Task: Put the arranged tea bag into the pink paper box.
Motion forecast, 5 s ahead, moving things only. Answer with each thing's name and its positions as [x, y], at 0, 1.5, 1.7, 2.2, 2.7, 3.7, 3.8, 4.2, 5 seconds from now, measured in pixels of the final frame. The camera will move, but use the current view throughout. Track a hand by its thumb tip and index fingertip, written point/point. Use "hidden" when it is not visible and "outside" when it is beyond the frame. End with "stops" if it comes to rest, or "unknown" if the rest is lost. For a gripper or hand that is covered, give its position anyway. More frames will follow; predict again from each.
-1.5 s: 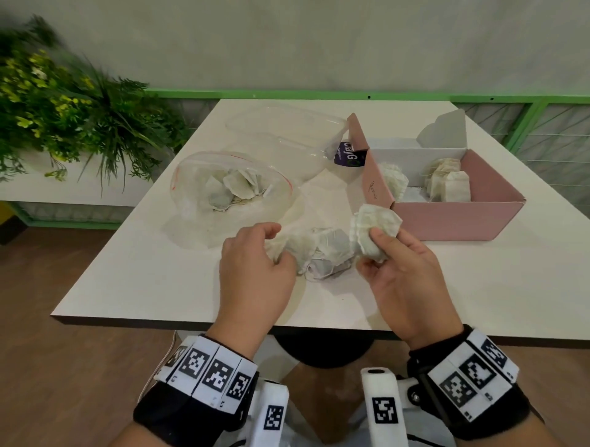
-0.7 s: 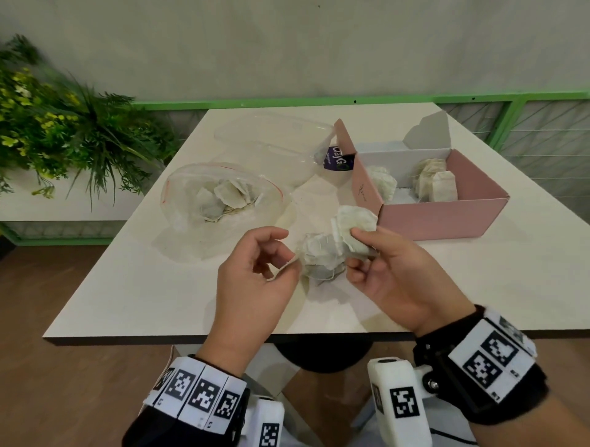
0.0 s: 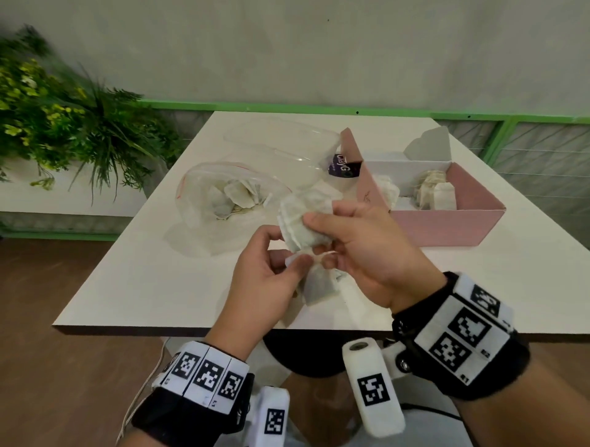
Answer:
stack of white tea bags: [304, 221] [368, 173] [360, 211] [334, 262] [351, 256] [351, 260] [353, 245] [321, 188] [321, 261]
left hand: [309, 255]/[298, 240] [342, 280]/[347, 257] [342, 271]/[332, 249] [313, 267]/[308, 235] [290, 252]/[287, 230] [310, 260]/[307, 279] [315, 268]/[306, 286] [320, 272]/[323, 282] [306, 258]/[309, 244]
right hand: [306, 220]/[304, 224] [366, 173]/[366, 174] [357, 211]/[357, 211] [337, 257]/[324, 251] [353, 258]/[336, 245] [352, 261]/[336, 248] [352, 242]/[340, 233] [322, 191]/[315, 195] [321, 258]/[317, 251]

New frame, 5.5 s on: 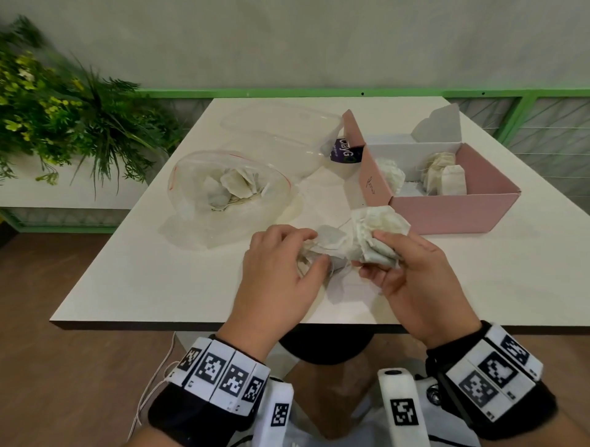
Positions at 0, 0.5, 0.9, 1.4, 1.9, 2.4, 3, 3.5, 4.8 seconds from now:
stack of white tea bags: [378, 235] [382, 237] [386, 237] [408, 228] [417, 227] [363, 250] [370, 252] [361, 256] [304, 244]
left hand: [327, 256]/[318, 232] [314, 259]/[320, 259] [275, 228]/[289, 252] [333, 250]/[340, 227] [310, 247]/[311, 244] [323, 244]/[328, 238] [330, 254]/[329, 240] [306, 244]/[314, 250] [294, 246]/[312, 242]
right hand: [376, 233]/[363, 232] [376, 235]/[365, 233] [385, 235]/[370, 234] [409, 225]/[395, 222] [418, 224]/[405, 220] [365, 248]/[343, 246] [368, 246]/[349, 242] [363, 254]/[342, 246] [298, 239]/[306, 251]

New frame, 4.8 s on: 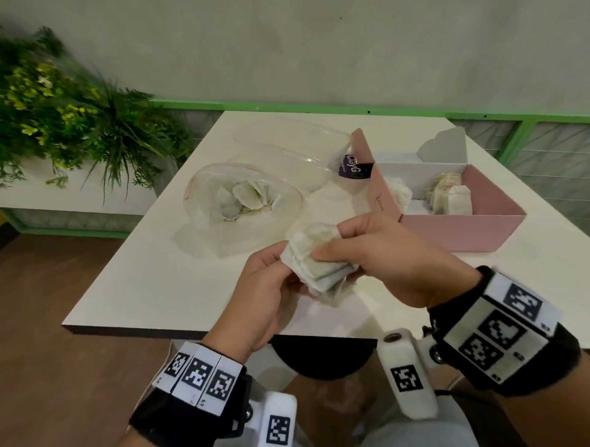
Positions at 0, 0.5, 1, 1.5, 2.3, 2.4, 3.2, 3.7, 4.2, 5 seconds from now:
stack of white tea bags: [317, 258] [340, 277] [414, 258] [412, 256] [323, 174] [311, 187] [326, 253] [328, 266] [357, 255] [410, 207]
left hand: [308, 259]/[324, 256] [319, 256]/[323, 274] [302, 251]/[312, 247] [337, 270]/[341, 272] [322, 301]/[319, 307] [313, 283]/[322, 287] [311, 253]/[303, 230] [307, 256]/[303, 229] [312, 264]/[306, 233] [303, 267]/[317, 261]
right hand: [312, 253]/[319, 265] [336, 268]/[345, 283] [415, 254]/[397, 253] [415, 251]/[399, 248] [321, 169]/[329, 177] [310, 183]/[316, 185] [325, 246]/[325, 256] [326, 259]/[321, 262] [359, 241]/[366, 241] [409, 205]/[409, 201]

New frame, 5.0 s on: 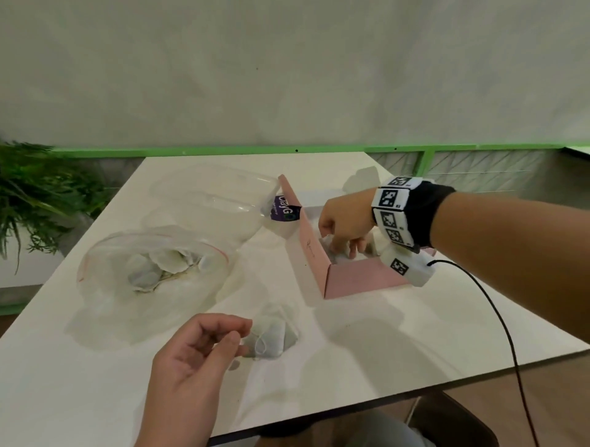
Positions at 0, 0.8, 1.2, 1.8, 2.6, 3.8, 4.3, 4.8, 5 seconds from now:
stack of white tea bags: [339, 249] hidden hidden [329, 239] stops
small bunch of tea bags: [271, 335] [271, 335] [271, 335] [259, 332] [231, 320] [232, 331] [242, 333] [245, 336] [247, 339]
left hand: [232, 340]/[244, 335] [233, 338]/[244, 337] [234, 336]/[241, 333] [225, 334]/[221, 310] [235, 329]/[232, 305] [247, 341]/[235, 307] [232, 331]/[228, 303] [227, 318]/[239, 308] [224, 318]/[238, 311]
right hand: [338, 247]/[337, 243] [340, 258]/[324, 267] [338, 258]/[320, 268] [261, 323]/[283, 311] [239, 326]/[257, 293] [266, 326]/[266, 326] [289, 313]/[289, 313] [273, 327]/[272, 320] [272, 321]/[273, 319]

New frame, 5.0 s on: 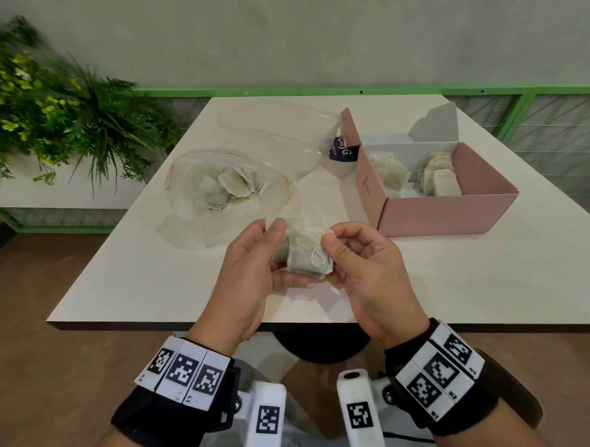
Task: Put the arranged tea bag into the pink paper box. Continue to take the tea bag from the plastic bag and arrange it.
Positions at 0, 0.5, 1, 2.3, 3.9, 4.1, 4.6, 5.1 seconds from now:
small bunch of tea bags: [305, 249] [298, 242] [305, 254] [407, 132] hidden hidden [402, 192] [402, 192]
left hand: [286, 226]/[297, 228] [300, 250]/[294, 221] [288, 225]/[322, 242] [296, 253]/[298, 226] [276, 244]/[276, 229] [226, 233]/[212, 213] [205, 222]/[194, 191] [198, 224]/[185, 192]
right hand: [328, 239]/[329, 237] [320, 239]/[319, 228] [317, 250]/[315, 241] [416, 134]/[424, 141] [385, 164]/[372, 175] [269, 178]/[251, 189] [213, 192]/[218, 185] [226, 194]/[228, 181]

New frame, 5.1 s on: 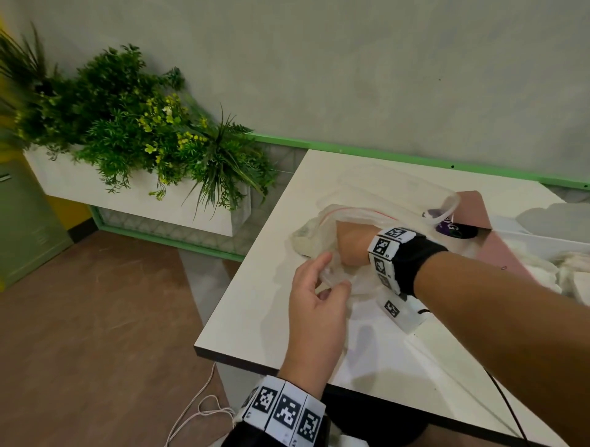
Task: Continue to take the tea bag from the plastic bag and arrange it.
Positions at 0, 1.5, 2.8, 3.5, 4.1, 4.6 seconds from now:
large handful of crumpled tea bags: hidden [343, 263] [490, 231] [461, 290] [428, 326] [426, 317]
left hand: [344, 282]/[336, 249] [345, 285]/[336, 251] [365, 289]/[341, 252] [456, 333]/[451, 296] [447, 307]/[443, 297] [440, 294]/[438, 290]
right hand: [347, 251]/[344, 237] [325, 280]/[326, 269] [497, 196]/[471, 203] [497, 270]/[480, 268] [441, 335]/[456, 283] [456, 337]/[462, 318]

